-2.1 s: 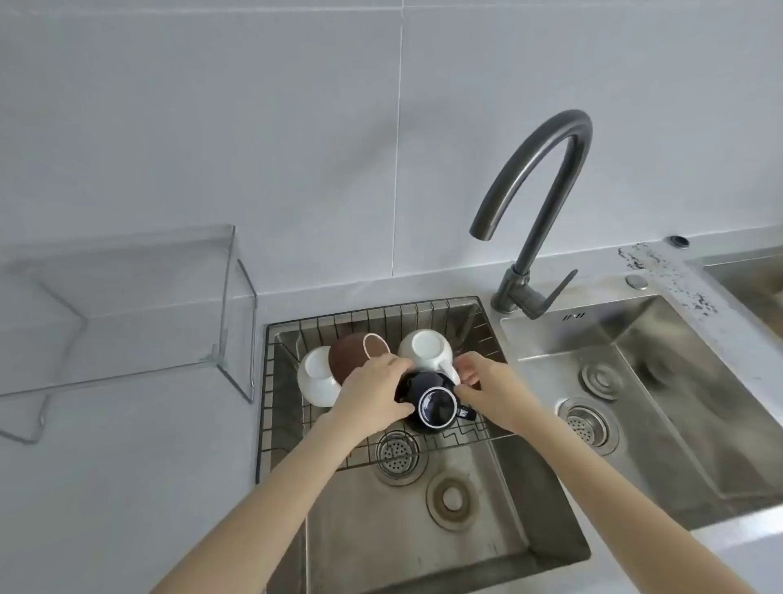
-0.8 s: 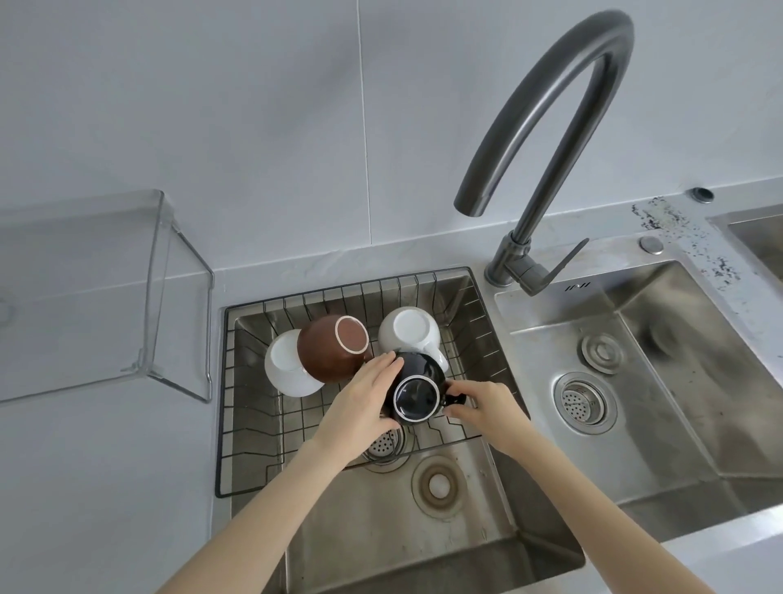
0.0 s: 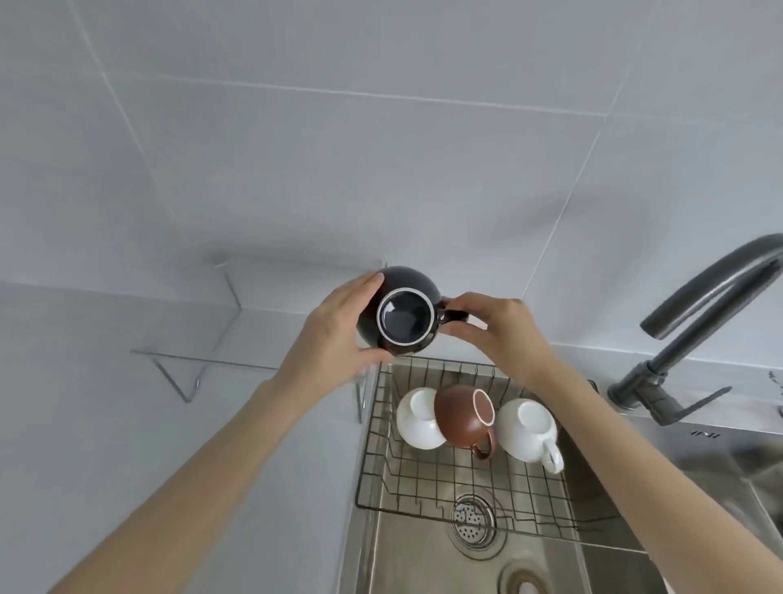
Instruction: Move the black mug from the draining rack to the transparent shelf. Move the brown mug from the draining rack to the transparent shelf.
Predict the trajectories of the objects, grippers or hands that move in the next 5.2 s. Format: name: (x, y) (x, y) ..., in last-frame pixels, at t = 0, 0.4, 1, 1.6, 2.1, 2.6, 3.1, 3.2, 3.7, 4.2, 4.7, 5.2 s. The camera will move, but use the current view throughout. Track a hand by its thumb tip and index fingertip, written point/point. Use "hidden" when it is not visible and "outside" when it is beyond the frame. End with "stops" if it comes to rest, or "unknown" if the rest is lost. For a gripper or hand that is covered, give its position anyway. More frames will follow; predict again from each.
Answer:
black mug: (401, 311) (277, 268) (229, 274) (235, 273) (235, 273) (229, 265) stops
brown mug: (464, 414) (464, 414) (464, 414) (464, 414) (464, 414) (464, 414) (465, 410) (466, 413) (463, 419) (472, 405) (400, 296) (233, 292)
left hand: (391, 359)/(378, 277) (247, 300)/(241, 228) (191, 286)/(206, 240) (201, 281)/(221, 243) (208, 280)/(217, 240) (332, 323)/(344, 293) (464, 431)/(467, 370) (466, 433)/(467, 374) (460, 441)/(467, 379) (473, 428)/(470, 364) (399, 334)/(385, 254) (211, 329)/(204, 252)
right hand: (441, 327)/(439, 316) (295, 274)/(295, 268) (242, 267)/(245, 268) (247, 260)/(253, 261) (246, 256)/(254, 251) (375, 282)/(370, 268) (502, 407)/(500, 395) (507, 440)/(507, 429) (485, 445)/(485, 436) (503, 425)/(501, 417) (440, 307)/(441, 298) (249, 294)/(244, 287)

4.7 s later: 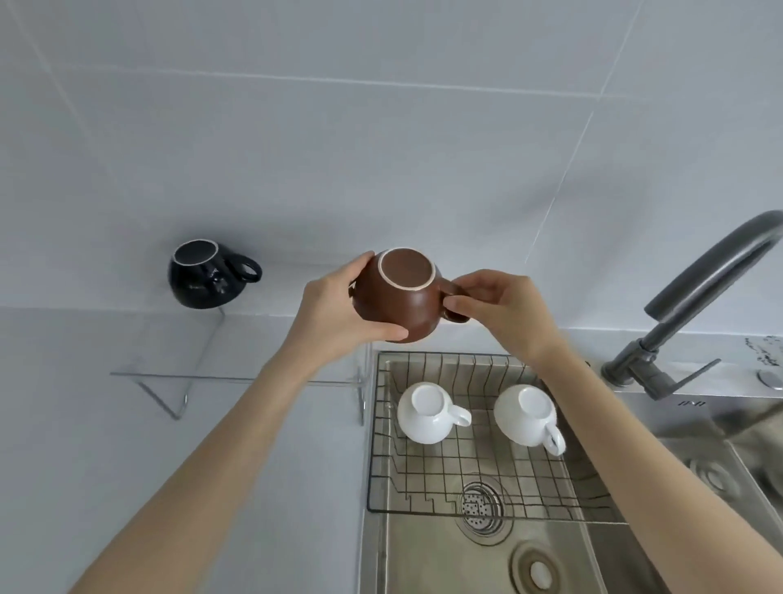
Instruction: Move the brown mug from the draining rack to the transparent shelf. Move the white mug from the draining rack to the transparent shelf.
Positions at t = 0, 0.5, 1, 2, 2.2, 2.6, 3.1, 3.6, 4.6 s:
brown mug: (400, 295) (220, 302) (199, 328) (184, 335) stops
white mug: (426, 413) (426, 413) (426, 413) (426, 413) (426, 413) (426, 413) (432, 411) (433, 415) (355, 263)
left hand: (407, 337)/(385, 254) (204, 347)/(186, 263) (167, 369)/(167, 296) (223, 342)/(198, 271) (314, 332)/(306, 277) (441, 408)/(436, 357) (430, 428)/(420, 373) (433, 435)/(424, 379) (343, 291)/(346, 215)
right hand: (447, 306)/(450, 297) (242, 306)/(236, 299) (204, 329)/(200, 323) (275, 310)/(270, 298) (370, 313)/(358, 297) (480, 377)/(472, 364) (461, 421)/(456, 402) (458, 420)/(457, 412) (381, 263)/(384, 255)

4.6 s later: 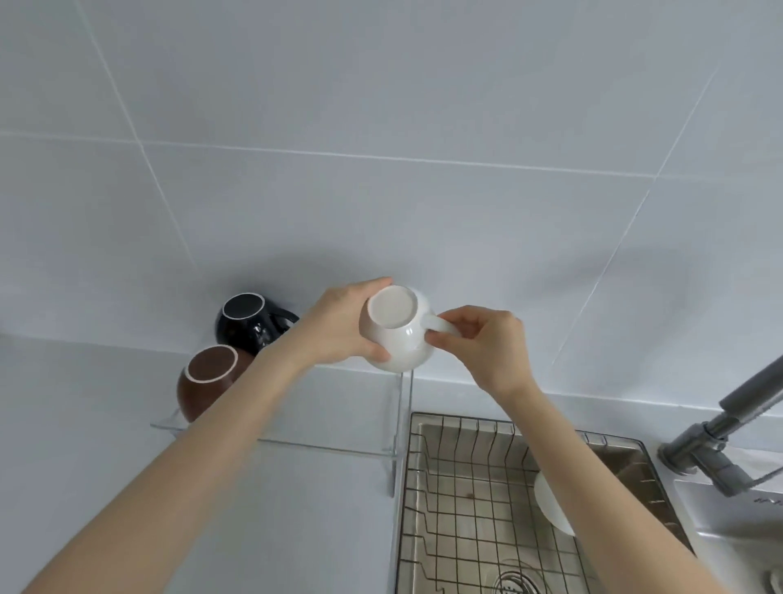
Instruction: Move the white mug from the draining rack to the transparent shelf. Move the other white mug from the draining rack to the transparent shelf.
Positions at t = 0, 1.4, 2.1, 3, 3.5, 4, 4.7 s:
white mug: (398, 327) (364, 338) (352, 336) stops
white mug: (553, 505) (553, 505) (553, 505) (581, 495) (553, 420) (391, 374) (339, 397)
left hand: (388, 361)/(394, 283) (351, 359)/(359, 289) (565, 516)/(552, 444) (578, 528)/(562, 464) (560, 461)/(528, 406) (405, 415)/(368, 369) (354, 429)/(324, 387)
right hand: (429, 335)/(432, 327) (389, 351)/(400, 314) (603, 475)/(609, 450) (604, 519)/(608, 521) (588, 438)/(591, 434) (428, 381)/(432, 379) (371, 397)/(376, 396)

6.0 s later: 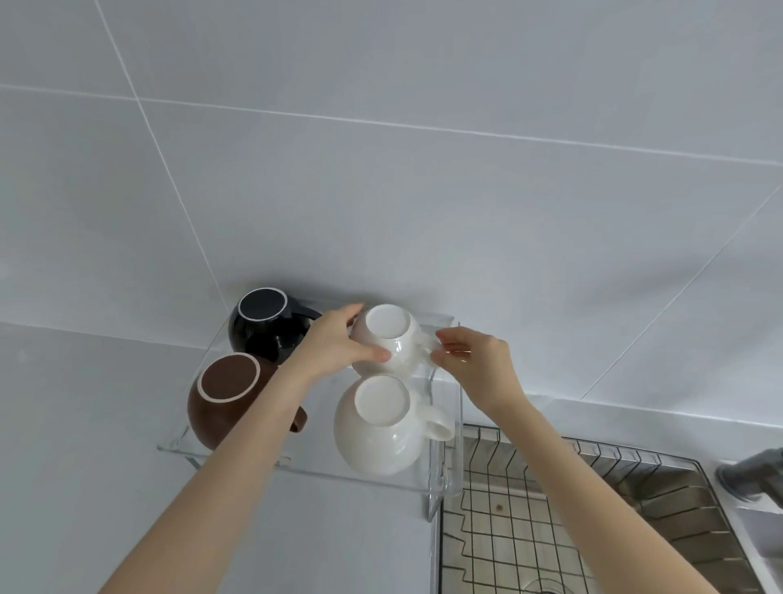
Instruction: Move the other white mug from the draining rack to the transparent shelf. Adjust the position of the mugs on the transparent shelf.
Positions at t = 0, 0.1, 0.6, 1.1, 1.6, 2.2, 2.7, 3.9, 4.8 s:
brown mug: (230, 398) (230, 398) (230, 398) (230, 398) (230, 398) (249, 395) (235, 399) (219, 409) (219, 409)
left hand: (401, 359)/(378, 314) (393, 361)/(386, 319) (400, 356)/(383, 327) (404, 355)/(382, 322) (327, 348)/(308, 289) (229, 433)/(222, 353) (223, 432)/(216, 361) (391, 472)/(372, 365) (375, 459)/(364, 372)
right hand: (434, 355)/(436, 337) (436, 356)/(433, 344) (442, 341)/(433, 334) (440, 343)/(433, 333) (372, 358)/(367, 333) (290, 416)/(278, 420) (283, 406)/(266, 400) (436, 429)/(429, 384) (435, 421)/(425, 404)

